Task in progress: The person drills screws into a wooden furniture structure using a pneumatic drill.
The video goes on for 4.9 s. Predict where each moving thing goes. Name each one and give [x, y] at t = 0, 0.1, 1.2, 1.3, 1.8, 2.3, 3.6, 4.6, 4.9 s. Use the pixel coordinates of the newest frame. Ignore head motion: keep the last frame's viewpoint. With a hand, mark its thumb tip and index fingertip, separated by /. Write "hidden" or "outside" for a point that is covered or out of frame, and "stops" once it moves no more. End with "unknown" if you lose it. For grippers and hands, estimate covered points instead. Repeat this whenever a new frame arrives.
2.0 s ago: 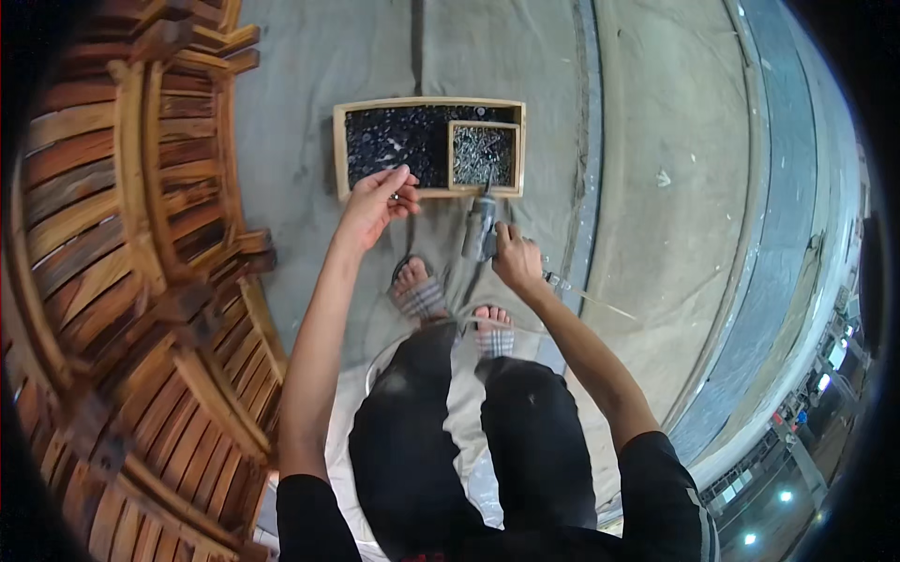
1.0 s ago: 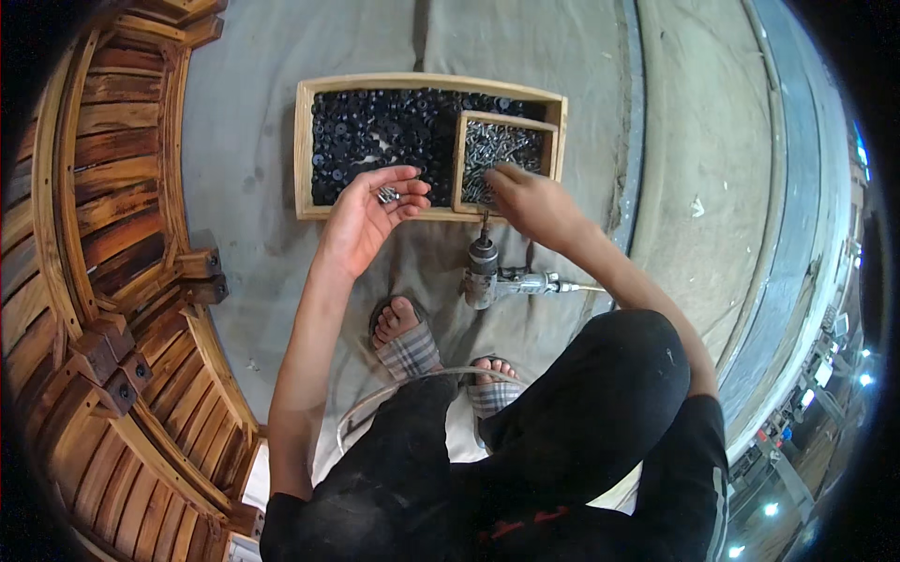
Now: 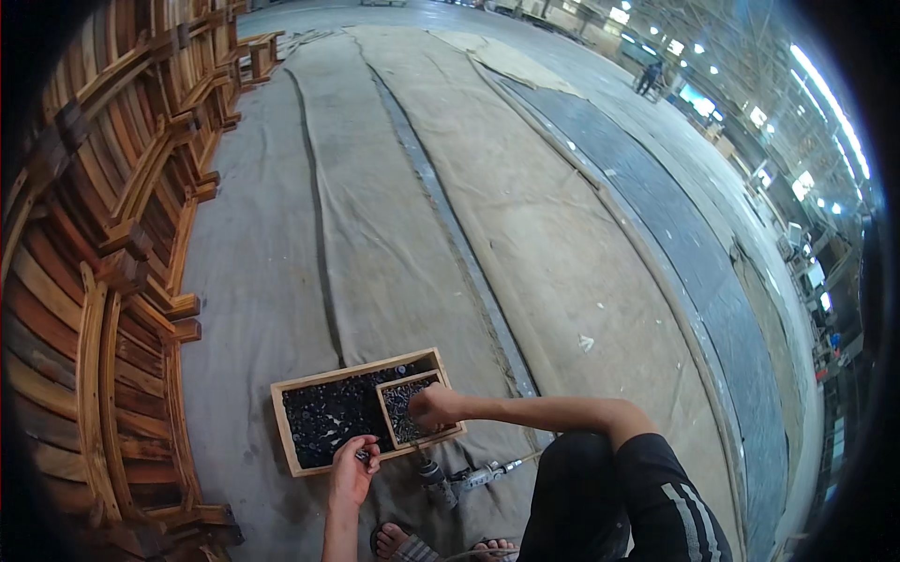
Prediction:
handful of silver screws: [363, 455] [365, 451] [339, 437] [347, 444] [358, 456] [369, 469] [329, 446] hidden hidden
handful of black plastic foot pads: hidden hidden hidden hidden hidden hidden [360, 438] [349, 422] [353, 423]
left hand: [359, 440]/[370, 439] [362, 435]/[373, 436] [332, 419]/[345, 414] [338, 422]/[352, 419] [419, 402]/[428, 401] [371, 455]/[386, 449] [322, 427]/[336, 427] [341, 405]/[343, 409] [335, 405]/[348, 403]
right hand: [421, 421]/[420, 418] [418, 415]/[416, 413] [364, 386]/[354, 379] [366, 387]/[359, 380] [360, 368]/[356, 363] [356, 423]/[337, 412] [357, 444]/[371, 437] [323, 391]/[335, 413] [324, 398]/[334, 417]

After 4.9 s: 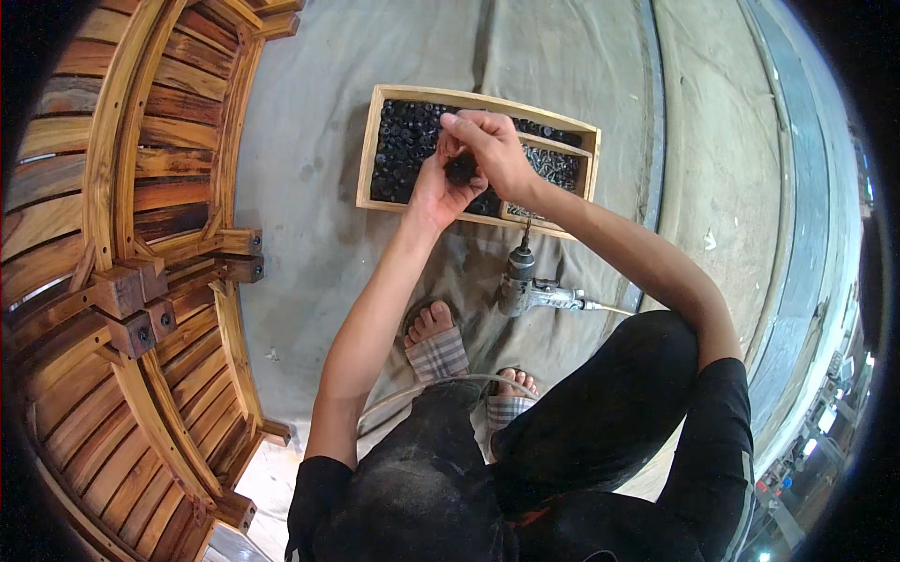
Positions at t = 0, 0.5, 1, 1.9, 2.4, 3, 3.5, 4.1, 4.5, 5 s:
silver pneumatic drill: [519, 285] [519, 285] [519, 285] [523, 288] [533, 290] [547, 291] hidden hidden hidden hidden
handful of black plastic foot pads: [460, 169] [437, 183] [430, 186] [403, 200] [402, 219] [395, 292] hidden hidden hidden hidden
left hand: [447, 139]/[466, 143] [431, 159]/[462, 149] [426, 165]/[451, 159] [405, 165]/[425, 165] [401, 180]/[419, 188] [393, 182]/[427, 241] unknown
right hand: [448, 120]/[449, 149] [488, 169]/[482, 154] [468, 157]/[463, 141] [562, 301]/[570, 287] [491, 276]/[482, 240] [568, 316]/[558, 284] unknown

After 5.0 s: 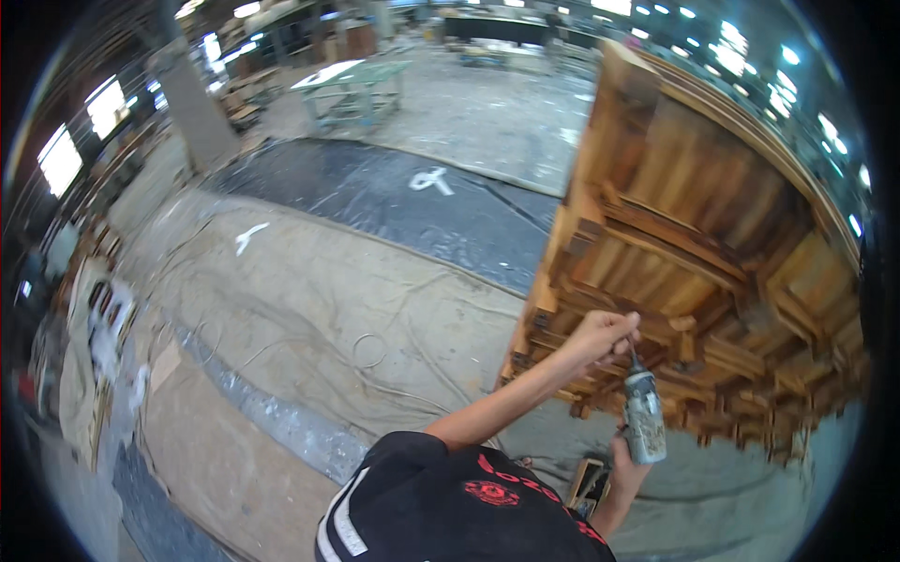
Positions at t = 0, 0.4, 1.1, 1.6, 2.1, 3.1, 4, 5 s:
silver pneumatic drill: [644, 419] [679, 434] [678, 435] [675, 432] [670, 438] [694, 427] [716, 391] [717, 387]
handful of black plastic foot pads: hidden [685, 367] [650, 363] [662, 354] [670, 360] [706, 352] [720, 341] hidden
screw with black foot pad: hidden hidden [685, 346] [680, 352] [674, 356] [709, 354] [724, 329] [723, 322]
left hand: [633, 316]/[633, 339] [711, 333]/[714, 347] [659, 347]/[664, 356] [672, 335]/[677, 347] [689, 340]/[684, 352] [723, 341]/[720, 349] [736, 326]/[732, 335] [729, 321]/[726, 327]
right hand: [617, 437]/[629, 420] [650, 433]/[655, 424] [655, 433]/[663, 425] [655, 437]/[662, 430] [652, 448]/[662, 437] [674, 434]/[687, 423] [709, 395]/[717, 387] [710, 390]/[719, 380]

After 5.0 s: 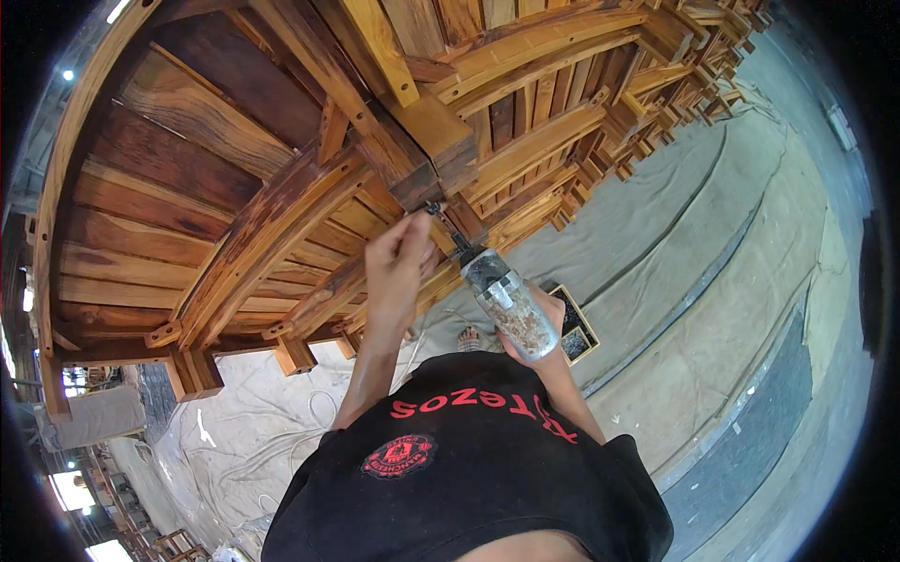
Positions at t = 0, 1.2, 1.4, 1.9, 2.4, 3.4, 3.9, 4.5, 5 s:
silver pneumatic drill: [508, 303] [511, 308] [509, 307] [504, 302] [506, 301] [530, 310] [504, 331] [512, 330] [513, 323]
handful of black plastic foot pads: hidden [387, 229] [388, 227] [387, 231] [385, 236] [396, 294] [410, 281] [408, 278] [417, 279]
left hand: [424, 222]/[440, 215] [375, 197]/[370, 210] [376, 198]/[370, 210] [375, 199]/[370, 209] [374, 201]/[370, 206] [387, 259]/[410, 261] [400, 241]/[430, 255] [403, 222]/[432, 252] [404, 214]/[439, 238]
right hand: [496, 326]/[501, 298] [491, 324]/[495, 301] [490, 323]/[494, 301] [491, 316]/[490, 296] [488, 318]/[491, 295] [508, 334]/[504, 317] [492, 355]/[489, 330] [495, 354]/[498, 326] [494, 350]/[497, 323]

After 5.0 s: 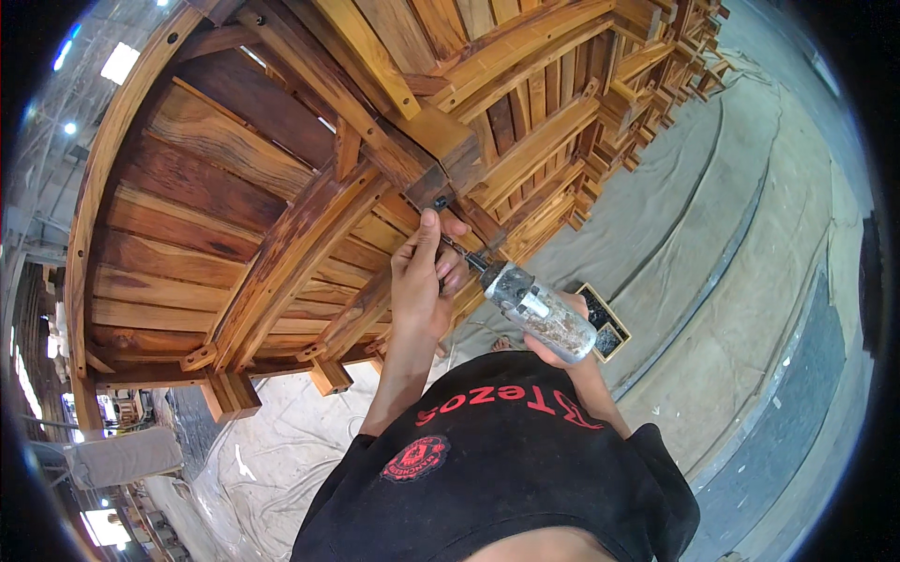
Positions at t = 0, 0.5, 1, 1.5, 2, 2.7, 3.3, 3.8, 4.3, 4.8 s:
silver pneumatic drill: [539, 311] [537, 304] [548, 305] [542, 314] [534, 318] [557, 314] [537, 327] [521, 333] [516, 331] [533, 326]
handful of black plastic foot pads: [442, 274] [448, 278] [442, 263] hidden hidden [425, 297] [405, 285] [398, 284] [400, 293] [422, 283]
screw with black foot pad: hidden hidden hidden hidden [440, 231] [459, 217] [435, 246] [418, 262] [413, 261] [438, 252]
left hand: [423, 215]/[458, 234] [429, 212]/[467, 226] [419, 209]/[465, 227] [443, 208]/[467, 242] [420, 217]/[468, 233] [414, 268]/[431, 270] [388, 252]/[415, 248] [381, 242]/[409, 246] [390, 242]/[414, 257] [420, 234]/[439, 249]
right hand: [524, 339]/[524, 312] [521, 328]/[523, 301] [526, 333]/[526, 296] [530, 324]/[536, 305] [517, 329]/[523, 306] [529, 342]/[535, 304] [515, 347]/[517, 318] [500, 346]/[506, 323] [502, 346]/[502, 322] [516, 346]/[516, 319]

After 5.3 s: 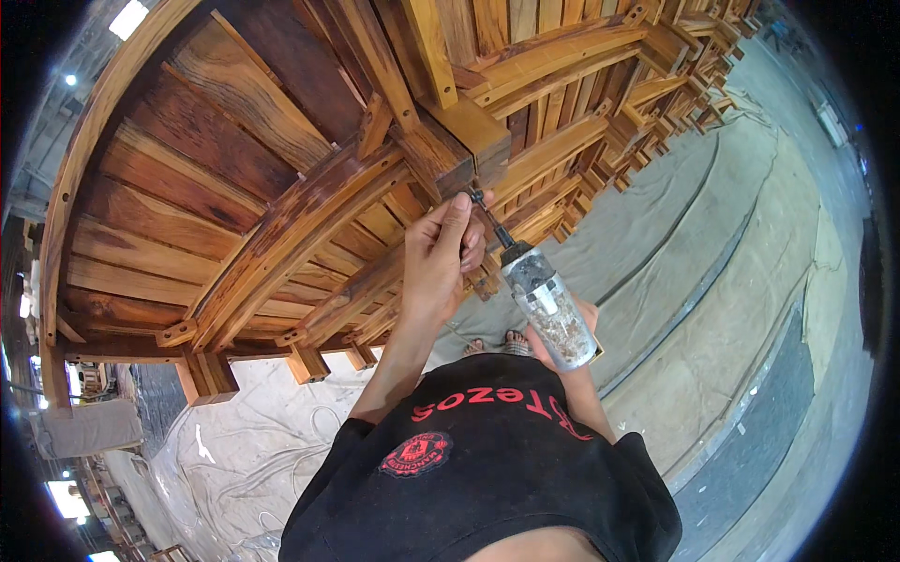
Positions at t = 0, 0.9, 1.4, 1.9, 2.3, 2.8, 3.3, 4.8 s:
silver pneumatic drill: [548, 306] [545, 295] [555, 295] [556, 296] [554, 302] [531, 303] [523, 303] [515, 324]
screw with black foot pad: [475, 197] [464, 189] [465, 200] [465, 201] [467, 205] [448, 195] hidden [477, 196]
left hand: [462, 198]/[490, 203] [460, 200]/[475, 197] [360, 140]/[355, 122] [377, 141]/[356, 122] [371, 143]/[356, 120] [367, 143]/[354, 120] [368, 142]/[356, 119] [380, 293]/[400, 282]
right hand: [527, 323]/[536, 301] [530, 319]/[535, 299] [530, 323]/[540, 294] [533, 321]/[541, 288] [531, 323]/[530, 304] [516, 317]/[523, 291] [508, 314]/[514, 293] [507, 354]/[494, 321]

